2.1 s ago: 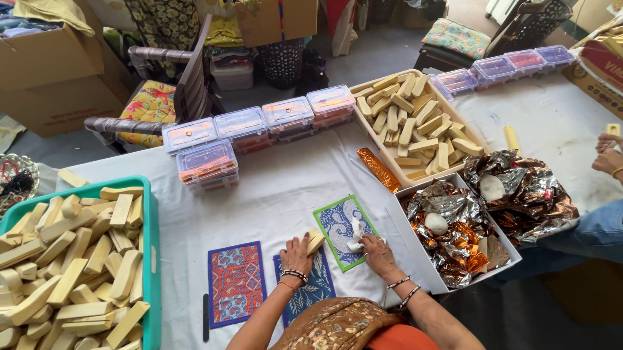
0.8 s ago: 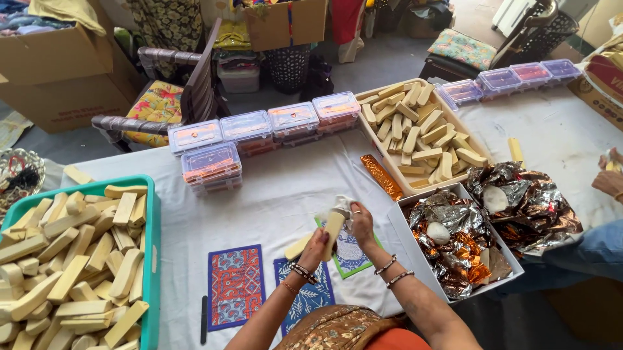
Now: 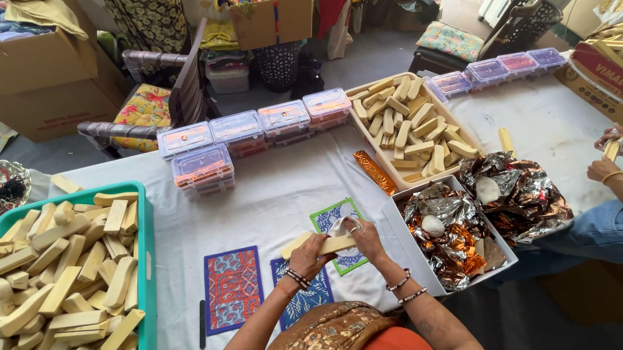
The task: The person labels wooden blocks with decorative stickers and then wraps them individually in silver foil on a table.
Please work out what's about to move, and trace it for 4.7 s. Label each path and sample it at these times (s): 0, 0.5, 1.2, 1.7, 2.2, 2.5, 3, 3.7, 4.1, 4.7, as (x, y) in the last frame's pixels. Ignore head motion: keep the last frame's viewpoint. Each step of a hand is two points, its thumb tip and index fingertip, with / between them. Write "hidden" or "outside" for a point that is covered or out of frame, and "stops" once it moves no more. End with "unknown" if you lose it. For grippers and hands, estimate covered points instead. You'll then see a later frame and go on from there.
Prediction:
white cloth: (344, 227) (333, 237) (353, 241) (433, 171) (352, 230) (406, 172) (332, 206) (345, 226) (329, 241) (324, 247)
pale wooden block: (337, 244) (323, 245) (307, 246) (308, 239) (316, 237) (315, 242) (311, 234) (326, 237) (319, 232) (324, 261)
pale wooden block: (296, 245) (296, 245) (297, 240) (297, 241) (299, 232) (296, 236) (292, 233) (311, 234) (310, 228) hidden
left hand: (336, 257)/(326, 237) (336, 252)/(340, 256) (301, 259)/(291, 236) (309, 251)/(299, 246) (309, 234)/(315, 243) (310, 237)/(314, 243) (301, 229)/(313, 237) (323, 237)/(328, 238) (320, 235)/(313, 229) (322, 268)/(312, 247)
right hand: (345, 221)/(343, 224) (342, 236)/(341, 232) (354, 242)/(350, 238) (465, 178)/(446, 177) (364, 227)/(356, 224) (403, 178)/(404, 166) (333, 212)/(330, 200) (351, 210)/(342, 214) (317, 247)/(318, 235) (336, 266)/(319, 246)

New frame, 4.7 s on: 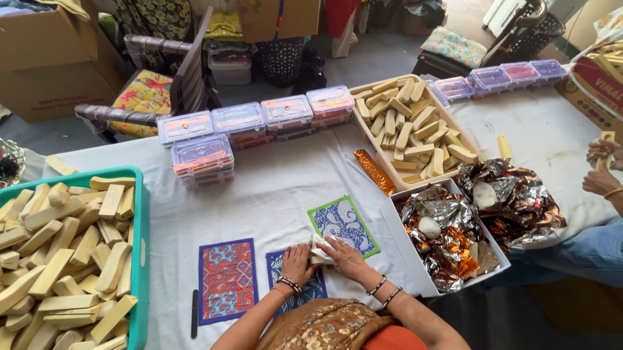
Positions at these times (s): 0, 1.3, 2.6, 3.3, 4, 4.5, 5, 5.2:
white cloth: (322, 246) (346, 188) (311, 255) (319, 237) (338, 231) (312, 245) (328, 230) (313, 242)
pale wooden block: hidden (322, 251) hidden (313, 252) (317, 250) (309, 253) (314, 254) (311, 245)
right hand: (333, 266)/(317, 245) (346, 202)/(342, 202) (330, 264)/(324, 249) (323, 250)/(321, 240) (355, 233)/(355, 228) (332, 262)/(323, 250) (346, 241)/(344, 225) (334, 253)/(325, 240)

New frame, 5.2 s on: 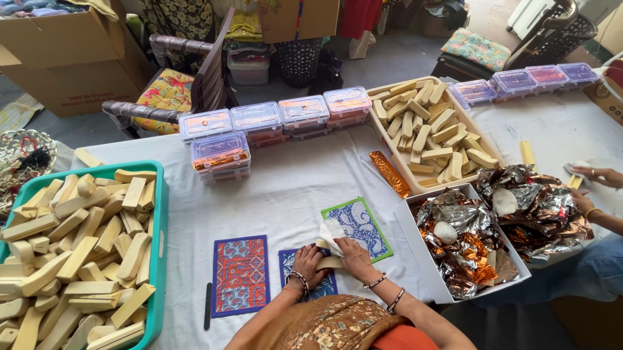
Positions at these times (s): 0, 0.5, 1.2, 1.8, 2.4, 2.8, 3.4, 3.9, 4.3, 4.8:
white cloth: (331, 236) (342, 237) (386, 229) stops
pale wooden block: (329, 263) (335, 265) (334, 266) (333, 263) (369, 222) (349, 214) (354, 207) (366, 203) (367, 199) (378, 185)
pale wooden block: (322, 244) (340, 255) (339, 255) (336, 250) (323, 219) (339, 209) (327, 201) (329, 197) (330, 192) (316, 190)
left hand: (327, 271)/(324, 254) (331, 269)/(325, 246) (329, 273)/(325, 247) (327, 271)/(322, 242) (320, 230)/(319, 227) (337, 213)/(338, 205) (317, 202)/(329, 205) (318, 198)/(332, 202) (322, 196)/(333, 191) (309, 193)/(320, 192)
right hand: (346, 253)/(337, 239) (368, 248)/(360, 232) (373, 242)/(380, 227) (345, 256)/(340, 245) (376, 225)/(371, 221) (346, 225)/(353, 212) (365, 211)/(355, 202) (378, 203)/(365, 196) (378, 203)/(370, 192) (387, 198)/(387, 179)

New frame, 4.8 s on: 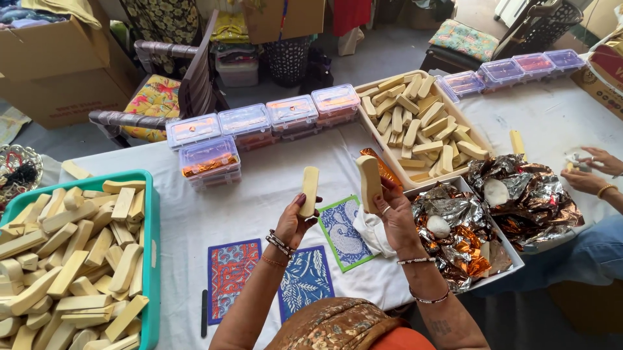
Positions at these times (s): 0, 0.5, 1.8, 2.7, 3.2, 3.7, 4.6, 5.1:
white cloth: (373, 231) (373, 231) (373, 231) (373, 231) (368, 216) (380, 228) stops
pale wooden block: (370, 184) (357, 189) (334, 208) (330, 250) stops
pale wooden block: (309, 192) (318, 187) (338, 197) (328, 244) (332, 241) (330, 241) (326, 244) (326, 244)
left hand: (301, 195)/(312, 193) (311, 194)/(320, 181) (324, 210)/(336, 203) (321, 258)/(321, 238) (321, 258)/(319, 239) (326, 259)/(319, 235) (333, 248)/(322, 236) (328, 248)/(314, 237)
right hand: (379, 196)/(378, 178) (361, 202)/(361, 183) (348, 215)/(341, 208) (332, 234)/(339, 204) (362, 232)/(364, 214) (374, 211)/(391, 189) (444, 198)/(452, 183) (440, 187)/(454, 158)

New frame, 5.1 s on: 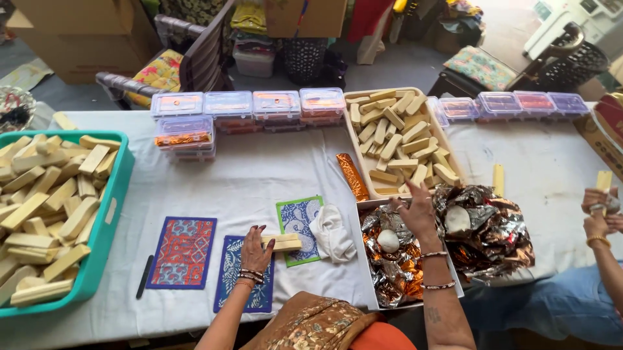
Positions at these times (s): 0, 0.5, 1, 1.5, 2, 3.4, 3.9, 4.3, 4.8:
pale wooden block: (283, 245) (283, 245) (283, 245) (283, 245) (283, 245) (287, 246) (326, 220) (282, 240) (281, 245)
pale wooden block: (281, 238) (281, 238) (281, 238) (281, 238) (281, 238) (289, 238) (322, 217) (287, 234) (285, 238)
silver foil sheet: (394, 220) (401, 217) (409, 210) (346, 166) (263, 215) (207, 168) (279, 202) (284, 222) (278, 221)
left hand: (273, 239)/(262, 226) (271, 246)/(261, 232) (276, 249)/(268, 235) (285, 231)/(279, 215) (234, 210)/(237, 200) (224, 197)/(223, 190) (270, 218)/(279, 214) (264, 249)/(271, 249) (266, 241)/(265, 227)
right hand: (391, 203)/(409, 178) (413, 215)/(406, 205) (433, 200)/(429, 193) (373, 202)/(368, 197) (293, 219)/(287, 217) (285, 253)/(285, 232) (313, 218)/(321, 211) (276, 249)/(284, 230) (278, 255)/(282, 234)

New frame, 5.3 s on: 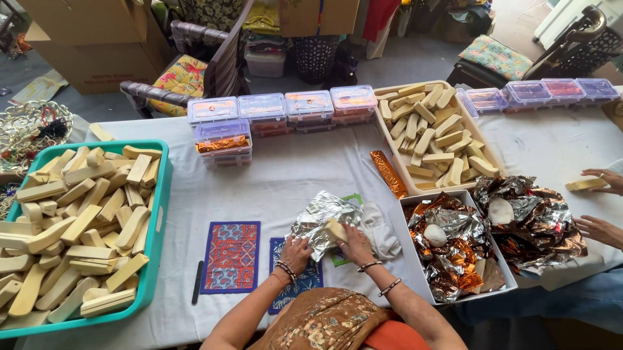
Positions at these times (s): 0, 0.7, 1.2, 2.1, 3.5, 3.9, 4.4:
pale wooden block: (335, 232) (329, 240) (337, 240) (313, 240) (334, 233) (305, 238) (320, 245)
pale wooden block: (339, 227) (331, 234) (340, 234) (312, 232) (336, 227) (306, 232) (319, 239)
silver foil sheet: (324, 223) (314, 230) (320, 223) stops
left hand: (309, 255)/(312, 252) (318, 279)/(323, 261) (301, 249)/(306, 249) (320, 274)/(323, 260) (330, 284)/(334, 259) (330, 281)/(335, 262) (307, 265)/(312, 259)
right hand: (338, 241)/(343, 222) (333, 248)/(335, 228) (339, 249)/(344, 228) (320, 245)/(317, 226) (337, 243)/(340, 225) (311, 248)/(310, 228) (326, 251)/(321, 233)

